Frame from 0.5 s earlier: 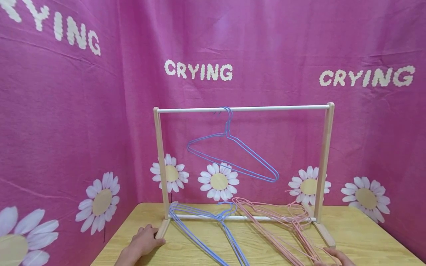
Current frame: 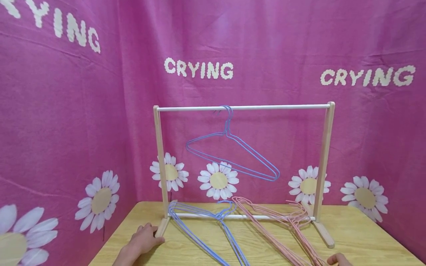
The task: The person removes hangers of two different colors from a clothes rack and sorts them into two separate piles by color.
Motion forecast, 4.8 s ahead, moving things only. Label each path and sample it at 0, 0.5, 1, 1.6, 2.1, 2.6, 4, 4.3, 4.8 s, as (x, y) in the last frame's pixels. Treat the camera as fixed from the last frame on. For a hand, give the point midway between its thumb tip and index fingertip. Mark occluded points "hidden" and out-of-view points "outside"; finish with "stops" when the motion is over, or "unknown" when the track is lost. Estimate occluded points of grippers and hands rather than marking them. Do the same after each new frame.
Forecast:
blue wire hanger: (232, 154) (232, 154) (232, 154) (232, 154) (232, 154) (232, 153) (258, 147) (262, 148) (263, 154)

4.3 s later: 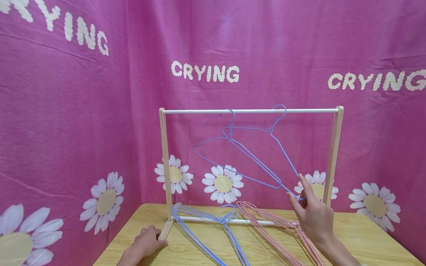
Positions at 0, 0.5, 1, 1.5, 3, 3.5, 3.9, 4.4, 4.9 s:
blue wire hanger: (268, 152) (269, 158) (262, 176) (243, 201) hidden hidden hidden hidden hidden
right hand: (293, 182) (296, 191) (291, 208) (273, 225) unknown

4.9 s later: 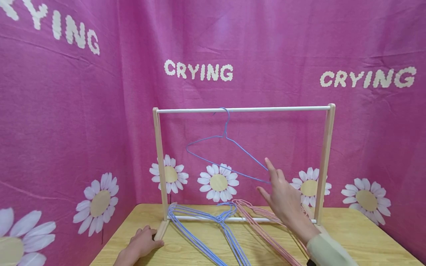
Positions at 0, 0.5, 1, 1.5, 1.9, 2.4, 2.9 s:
blue wire hanger: (228, 157) (224, 158) (226, 158) (228, 152) (229, 170) (229, 189) hidden
right hand: (261, 172) (255, 174) (256, 176) (260, 178) (261, 195) (257, 210) unknown

